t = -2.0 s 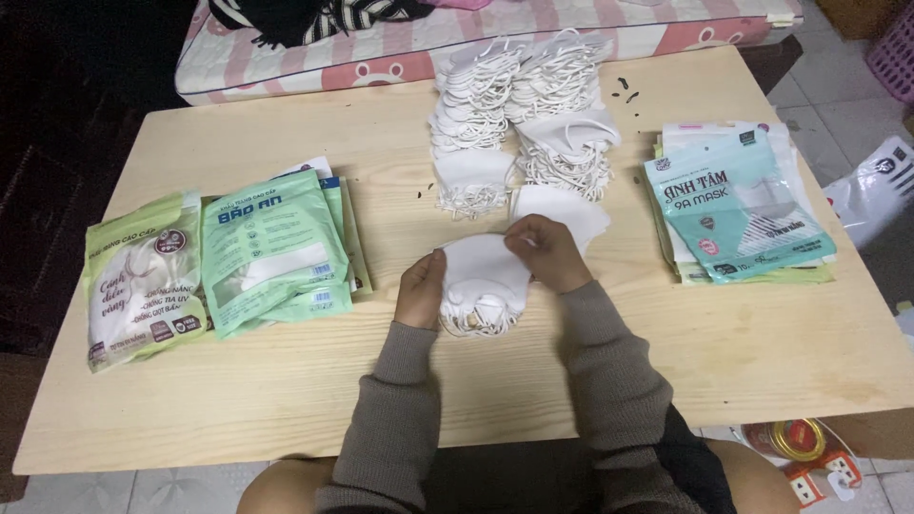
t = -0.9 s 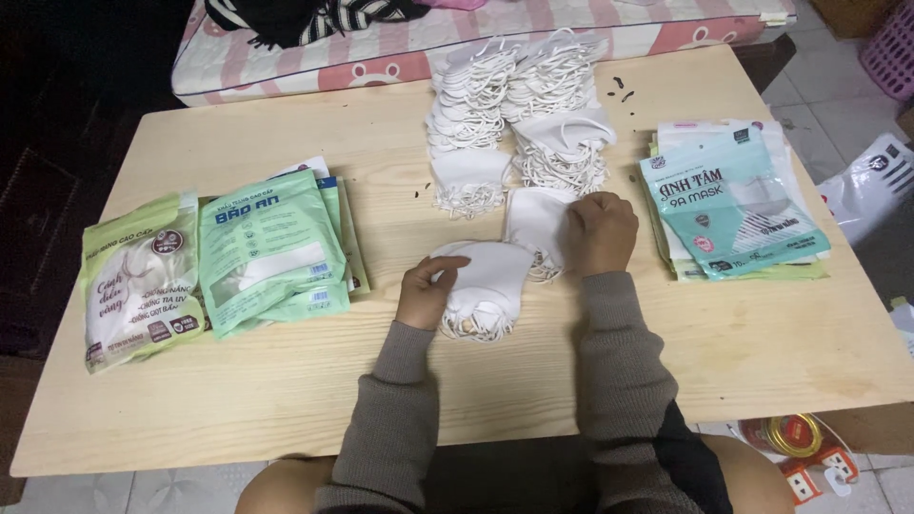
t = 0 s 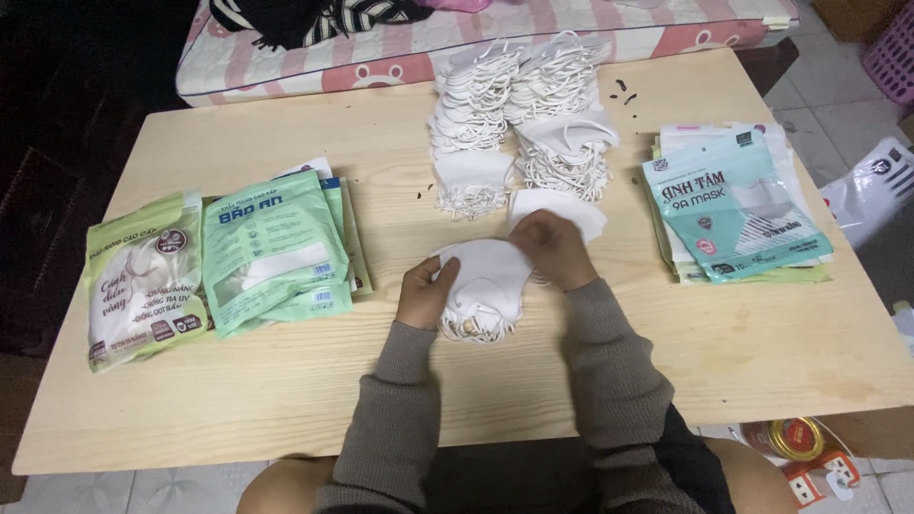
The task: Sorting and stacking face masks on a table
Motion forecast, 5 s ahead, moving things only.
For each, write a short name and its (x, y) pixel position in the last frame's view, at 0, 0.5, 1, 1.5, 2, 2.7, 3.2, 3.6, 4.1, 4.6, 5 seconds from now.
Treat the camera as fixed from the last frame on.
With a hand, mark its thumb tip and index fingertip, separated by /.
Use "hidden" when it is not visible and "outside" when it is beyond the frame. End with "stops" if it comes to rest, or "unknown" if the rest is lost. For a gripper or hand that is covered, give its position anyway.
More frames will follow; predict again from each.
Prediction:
stack of white face masks: (481, 293) (484, 292) (482, 305) (484, 289) (482, 290) (477, 303) (472, 292) (472, 286) (463, 302) (479, 318) (462, 314)
white folded face mask: (563, 211) (544, 225) (499, 262) hidden hidden hidden hidden hidden hidden hidden hidden
white folded face mask: hidden hidden (553, 218) (553, 218) (550, 223) (494, 255) (513, 246) (470, 267) hidden hidden hidden
left hand: (458, 260)/(461, 255) (464, 263)/(467, 259) (446, 250)/(461, 252) (459, 257)/(463, 253) (457, 260)/(462, 257) (440, 251)/(459, 259) (435, 247)/(455, 255) (418, 245)/(444, 252) (441, 282)/(426, 260) (446, 276)/(458, 277) (401, 288)/(432, 269)
right hand: (515, 236)/(513, 227) (563, 225)/(571, 213) (521, 238)/(521, 234) (566, 221)/(584, 196) (590, 204)/(592, 203) (523, 233)/(527, 224) (528, 226)/(530, 213) (499, 247)/(499, 240) (499, 270)/(467, 250) (483, 315)/(477, 272) (479, 324)/(476, 268)

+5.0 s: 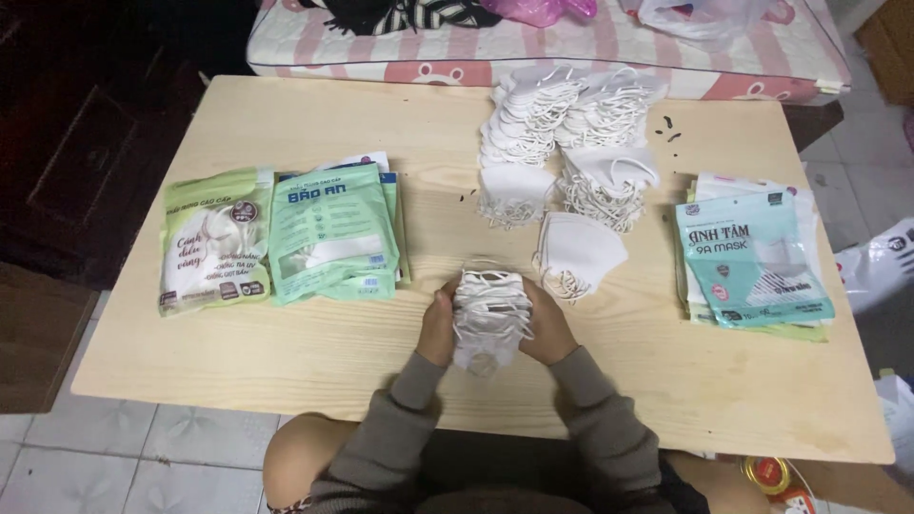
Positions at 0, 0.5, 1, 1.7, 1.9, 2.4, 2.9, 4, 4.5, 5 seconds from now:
stack of white face masks: (490, 318) (501, 309) (506, 319) (505, 307) (497, 307) (482, 309) (480, 325) (479, 331) stops
left hand: (440, 287)/(468, 272) (448, 298)/(470, 271) (435, 276)/(458, 265) (489, 313)/(495, 289) (488, 309)/(489, 281) (449, 280)/(455, 281) (450, 278)/(476, 282) (449, 281)/(483, 287) stops
right hand: (504, 330)/(509, 278) (494, 324)/(503, 292) (506, 320)/(510, 298) (507, 324)/(523, 261) (507, 313)/(514, 292) (484, 323)/(494, 302) (506, 314)/(496, 302) (491, 329)/(489, 304) (492, 318)/(487, 293) (503, 311)/(490, 292)

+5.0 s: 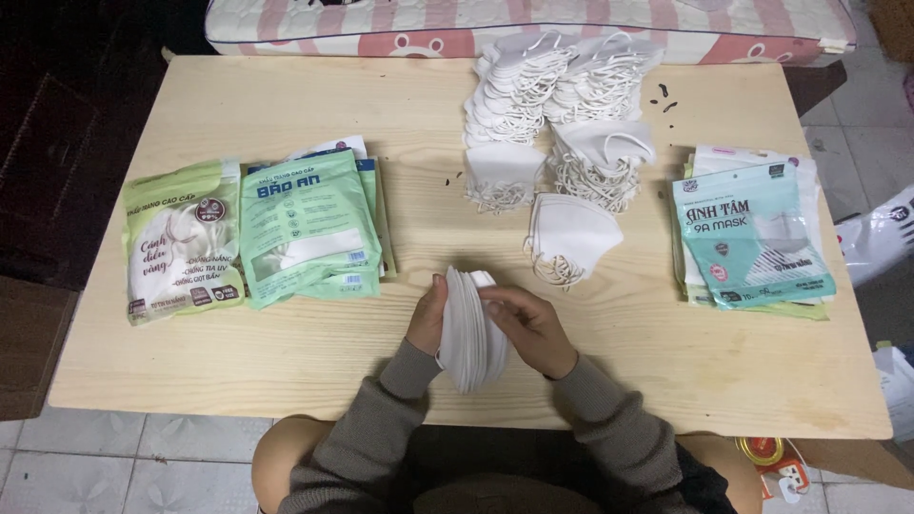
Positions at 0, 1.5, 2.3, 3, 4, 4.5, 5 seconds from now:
stack of white face masks: (471, 327) (472, 325) (473, 327) (475, 326) (476, 327) (477, 327) (496, 275)
left hand: (438, 273)/(465, 280) (439, 276)/(463, 278) (439, 272)/(463, 280) (442, 271)/(467, 279) (444, 277)/(464, 280) (451, 279)/(460, 282) (500, 302)/(499, 290)
right hand: (491, 305)/(477, 286) (477, 325)/(473, 297) (485, 317)/(481, 285) (487, 316)/(483, 284) (480, 321)/(479, 295) (496, 307)/(500, 259) (529, 281)/(548, 248)

